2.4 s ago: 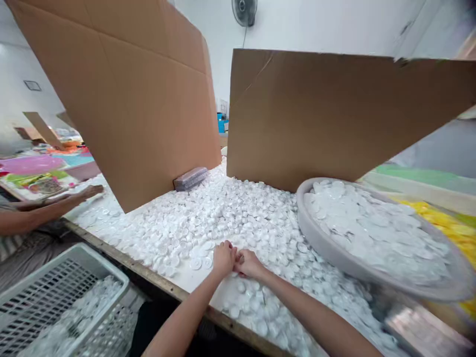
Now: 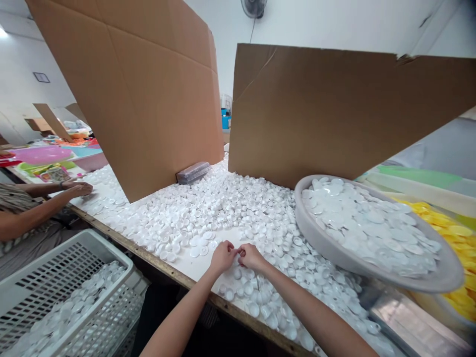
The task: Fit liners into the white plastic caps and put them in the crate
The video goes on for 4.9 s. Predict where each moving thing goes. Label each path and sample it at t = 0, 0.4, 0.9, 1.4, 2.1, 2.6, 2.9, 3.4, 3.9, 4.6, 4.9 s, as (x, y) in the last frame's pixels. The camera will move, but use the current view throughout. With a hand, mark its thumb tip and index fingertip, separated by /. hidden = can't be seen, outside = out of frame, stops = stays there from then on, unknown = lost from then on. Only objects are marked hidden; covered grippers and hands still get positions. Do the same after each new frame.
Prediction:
white plastic cap: hidden hidden hidden hidden (236, 252) (238, 256) (234, 258) (238, 246) (239, 246) (102, 261) hidden
left hand: (235, 248)/(234, 247) (238, 240)/(237, 236) (236, 240)/(237, 235) (187, 237)/(188, 236) (196, 253)/(194, 248) (238, 262)/(237, 254) (236, 263)/(232, 254) (234, 242)/(236, 237) (237, 252)/(234, 240) (154, 239)/(150, 236) (207, 254)/(205, 246)
right hand: (242, 261)/(237, 255) (241, 259)/(238, 257) (242, 260)/(243, 258) (246, 238)/(246, 242) (238, 254)/(234, 250) (244, 252)/(240, 254) (238, 258)/(237, 259) (239, 260)/(242, 257) (240, 259)/(243, 260) (241, 239)/(240, 238) (234, 248)/(233, 248)

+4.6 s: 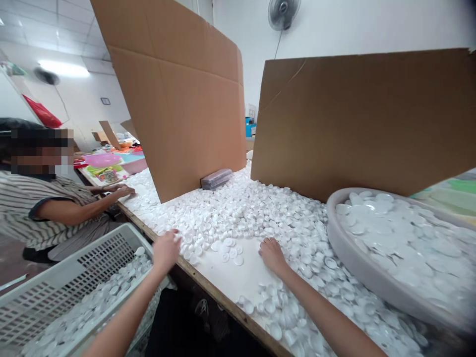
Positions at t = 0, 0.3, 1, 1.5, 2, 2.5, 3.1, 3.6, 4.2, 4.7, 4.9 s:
white plastic cap: hidden hidden (255, 261) (262, 252) (260, 251) hidden hidden hidden hidden hidden hidden
left hand: (181, 239)/(177, 235) (227, 261)/(226, 253) (250, 254)/(249, 256) (259, 247)/(260, 244) (259, 254)/(261, 243) (231, 252)/(233, 252) (218, 247)/(218, 238) (223, 251)/(225, 244) (247, 263)/(249, 255) (251, 274)/(250, 266) (250, 274)/(250, 264)
right hand: (263, 251)/(262, 250) (255, 259)/(254, 260) (258, 261)/(257, 259) (261, 265)/(264, 269) unknown

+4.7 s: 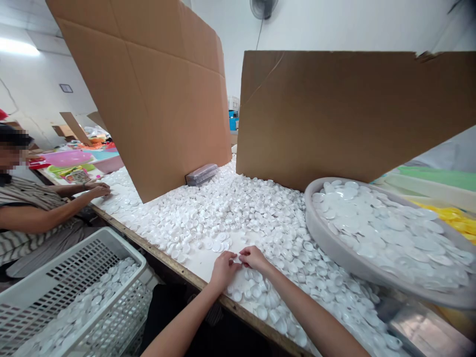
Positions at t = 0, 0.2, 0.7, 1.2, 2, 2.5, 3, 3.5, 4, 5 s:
white plastic cap: (238, 259) (236, 258) (241, 254) (243, 249) (72, 287) hidden hidden hidden hidden hidden
white plastic cap: hidden hidden hidden hidden hidden hidden (242, 258) (240, 259) (242, 247) hidden
round white cap liner: hidden hidden hidden hidden hidden hidden (222, 249) (237, 256) hidden hidden
left hand: (238, 264)/(237, 257) (237, 265)/(236, 255) (240, 243)/(237, 245) (237, 243)/(238, 238) (135, 248)/(132, 244) (210, 248)/(212, 246) (223, 245)/(225, 246) (236, 250)/(236, 253) (239, 247)/(239, 239) (112, 239)/(101, 240)
right hand: (240, 257)/(239, 256) (240, 259)/(240, 257) (240, 260)/(242, 259) (242, 261)/(247, 264) (243, 234)/(244, 233) (247, 247)/(243, 245) (244, 261)/(239, 249) (240, 256)/(241, 256) (241, 257)/(247, 261) (252, 241)/(248, 236)

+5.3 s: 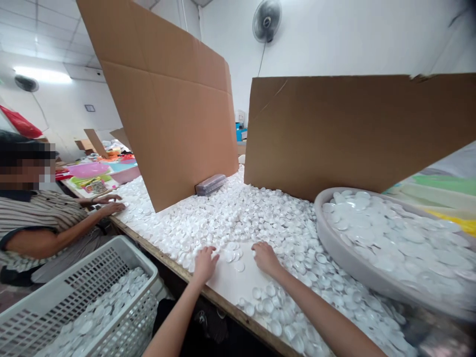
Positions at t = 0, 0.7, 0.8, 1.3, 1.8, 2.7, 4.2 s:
left hand: (214, 255)/(213, 251) (246, 262)/(247, 264) (245, 263)/(245, 264) (240, 271)/(241, 268) (239, 269)/(240, 268) (246, 249)/(246, 242) (252, 244)/(254, 243)
right hand: (257, 258)/(252, 253) (254, 262)/(252, 266) (255, 265)/(253, 266) (263, 280)/(263, 271) (248, 262)/(253, 264) (254, 260)/(254, 264) (256, 252)/(256, 256)

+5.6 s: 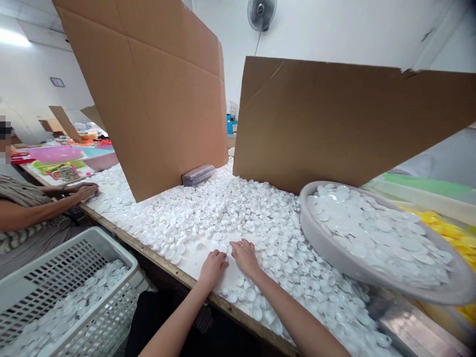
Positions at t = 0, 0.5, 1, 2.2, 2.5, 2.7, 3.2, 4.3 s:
white plastic cap: hidden (235, 262) (237, 262) (240, 253) hidden hidden hidden hidden
round white cap liner: hidden (221, 251) (234, 260) hidden hidden hidden hidden hidden
left hand: (226, 261)/(228, 258) (222, 247)/(223, 248) (234, 263)/(239, 264) (237, 242)/(236, 243) (238, 244)/(237, 242) (239, 242)/(239, 241) (124, 239)/(116, 240) (224, 245)/(226, 248)
right hand: (236, 254)/(231, 245) (238, 268)/(233, 259) (239, 254)/(237, 258) (240, 260)/(241, 259) (240, 262)/(243, 259) (240, 262)/(242, 260) (250, 232)/(248, 229) (241, 257)/(238, 256)

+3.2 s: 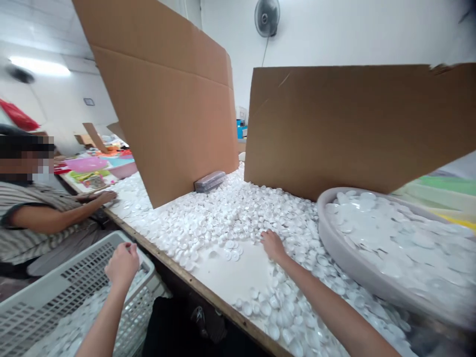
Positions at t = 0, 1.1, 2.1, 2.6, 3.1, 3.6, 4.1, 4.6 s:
left hand: (142, 245)/(135, 246) (237, 255)/(239, 257) (252, 255)/(252, 249) (250, 259)/(251, 253) (248, 251)/(247, 251) (155, 253)/(150, 250) (233, 253)/(234, 251) (242, 259)/(244, 263)
right hand: (263, 241)/(261, 239) (254, 269)/(250, 266) (255, 271)/(256, 265) (258, 273)/(262, 272) (253, 272)/(255, 269) (268, 238)/(266, 241) (251, 269)/(244, 261) (255, 278)/(249, 264)

